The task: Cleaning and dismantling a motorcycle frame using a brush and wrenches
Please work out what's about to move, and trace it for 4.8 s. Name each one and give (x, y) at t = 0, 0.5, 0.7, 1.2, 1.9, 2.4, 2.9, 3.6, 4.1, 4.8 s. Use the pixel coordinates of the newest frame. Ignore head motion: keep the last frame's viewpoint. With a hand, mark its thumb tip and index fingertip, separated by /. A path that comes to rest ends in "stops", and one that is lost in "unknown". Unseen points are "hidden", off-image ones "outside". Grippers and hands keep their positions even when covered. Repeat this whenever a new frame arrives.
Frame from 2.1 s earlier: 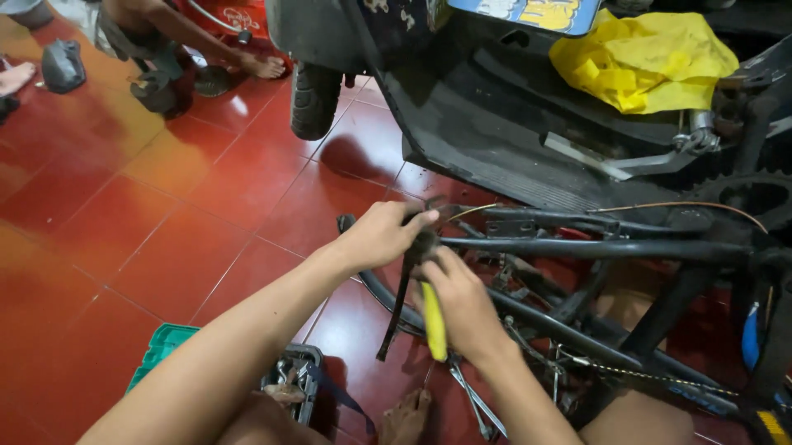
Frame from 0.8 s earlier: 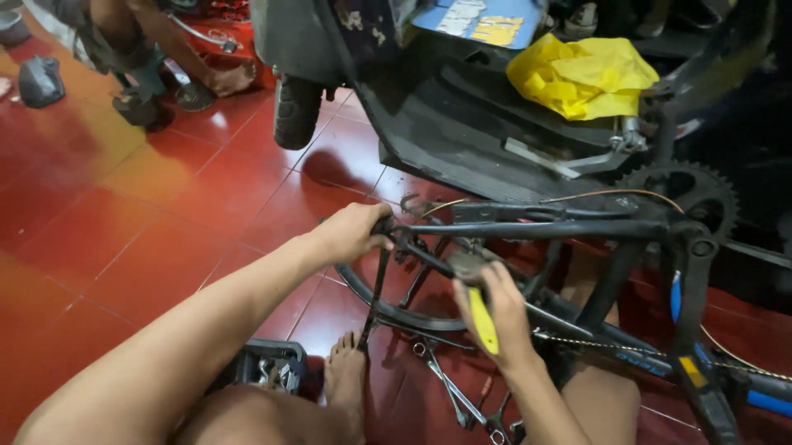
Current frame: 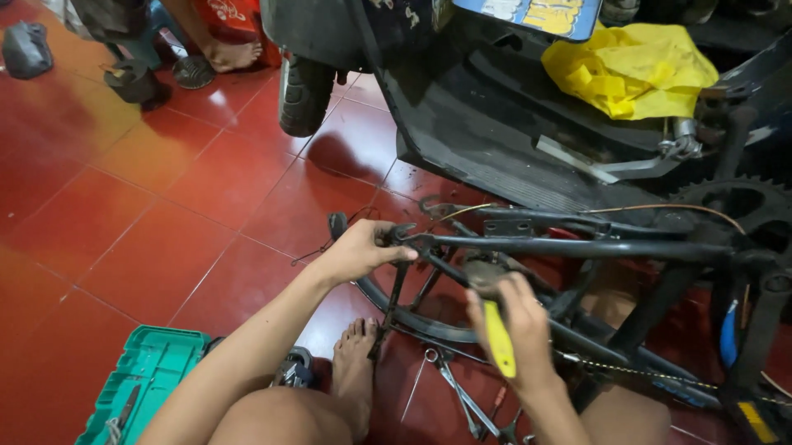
yellow-handled paintbrush: (494, 320) (490, 316) (477, 307) (476, 304) (407, 312) (478, 402) (501, 393) (516, 370) (463, 381) (467, 422)
green-handled long-nose pliers: hidden hidden hidden hidden hidden hidden hidden hidden (433, 376) (446, 402)
left hand: (418, 256)/(408, 252) (414, 250)/(412, 247) (409, 252)/(407, 249) (413, 252)/(409, 244) (396, 238)/(405, 234) (398, 292)/(383, 282) (411, 386)/(434, 376) (438, 381)/(430, 361) (425, 378)/(421, 369) (357, 326)/(376, 311)
right hand: (471, 295)/(478, 291) (466, 288)/(474, 288) (453, 279)/(459, 278) (448, 275)/(457, 278) (392, 288)/(400, 284) (465, 404)/(463, 399) (494, 397)/(498, 381) (506, 395)/(504, 403) (451, 380)/(462, 363) (447, 434)/(457, 378)

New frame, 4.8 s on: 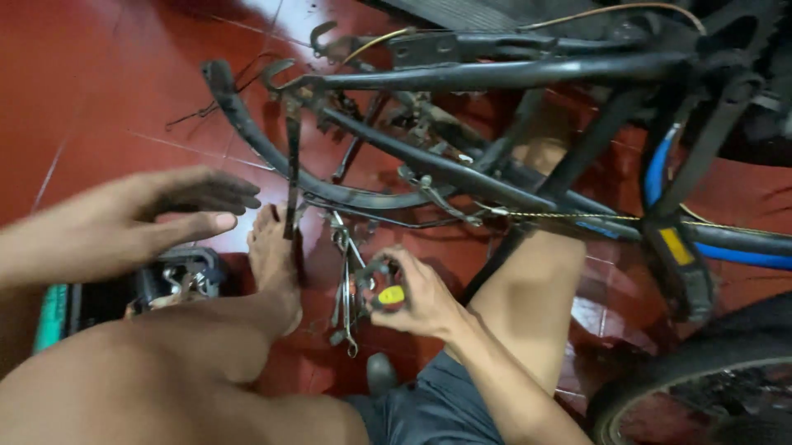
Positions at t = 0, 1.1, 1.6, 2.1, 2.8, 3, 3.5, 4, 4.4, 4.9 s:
yellow-handled paintbrush: (394, 295) (359, 225) stops
green-handled long-nose pliers: (369, 282) (303, 234) (315, 182) (312, 167) (300, 160) (300, 156) (298, 157) (305, 156) (327, 162) (349, 184)
left hand: (228, 222)/(259, 198) (292, 216)/(276, 213) (258, 95)/(252, 61) (276, 98)/(289, 86) (291, 159)/(274, 146) (284, 149)/(282, 133) (278, 147)/(271, 131) (284, 151)/(282, 131) (276, 116)/(277, 95) (291, 116)/(273, 114)
right hand: (372, 311)/(378, 257) (284, 262)/(280, 256) (291, 200)/(293, 208) (298, 182)/(305, 205) (292, 204)/(308, 165) (279, 194)/(311, 165) (292, 185)/(303, 173) (292, 178)/(297, 189) (323, 179)/(335, 187) (341, 199)/(342, 195)

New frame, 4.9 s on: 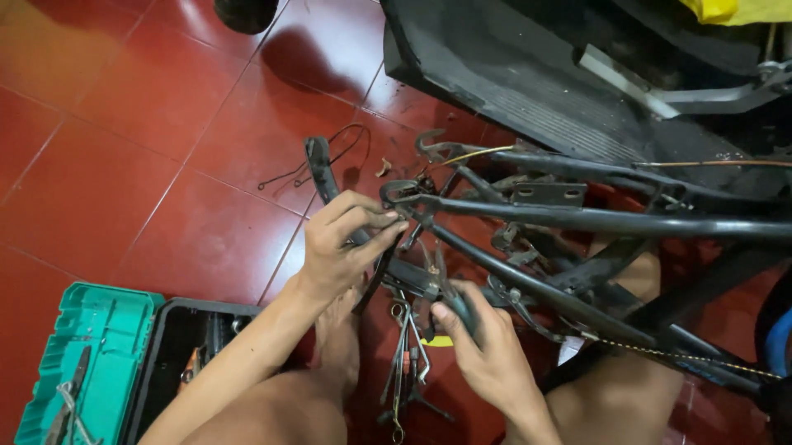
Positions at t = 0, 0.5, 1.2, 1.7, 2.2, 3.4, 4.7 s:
green-handled long-nose pliers: (444, 290) (589, 274) (463, 263) (463, 258) (460, 254) stops
left hand: (405, 227)/(390, 224) (401, 228)/(399, 216) (413, 227)/(394, 218) (412, 228)/(400, 203) (411, 225)/(396, 219) (409, 230)/(398, 206) (419, 228)/(395, 226)
right hand: (437, 308)/(434, 297) (542, 273)/(592, 242) (474, 269)/(470, 235) (468, 261)/(467, 232) (463, 258)/(469, 232) (467, 259)/(468, 232) (468, 262)/(468, 232)

